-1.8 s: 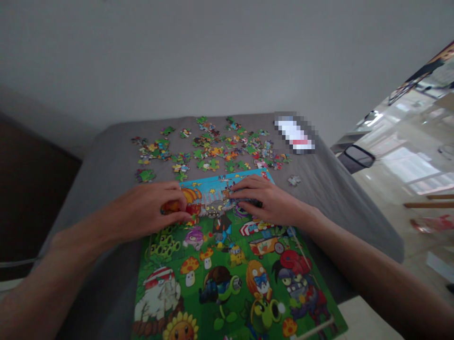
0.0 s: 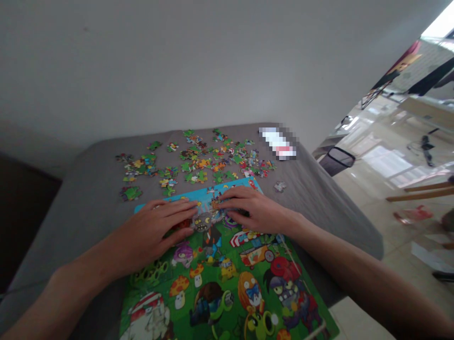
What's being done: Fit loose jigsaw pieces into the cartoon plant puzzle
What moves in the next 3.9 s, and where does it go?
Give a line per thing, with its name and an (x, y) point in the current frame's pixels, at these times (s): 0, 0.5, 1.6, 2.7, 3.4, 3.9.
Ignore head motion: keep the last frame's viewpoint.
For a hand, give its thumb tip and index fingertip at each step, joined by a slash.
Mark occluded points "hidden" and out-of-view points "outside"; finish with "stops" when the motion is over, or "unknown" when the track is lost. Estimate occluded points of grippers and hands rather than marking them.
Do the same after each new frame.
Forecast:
small grayish jigsaw piece: (252, 158) (252, 158) hidden (240, 161) (213, 218) (211, 216)
left hand: (193, 232)/(202, 214) (190, 232)/(198, 214) (168, 202)/(173, 193) (186, 215)/(193, 205) (198, 231)/(210, 221) (198, 233)/(212, 224)
right hand: (228, 212)/(213, 210) (226, 211)/(212, 209) (249, 162)/(242, 155) (240, 165)/(237, 164) (218, 218)/(212, 218) (214, 223)/(209, 213)

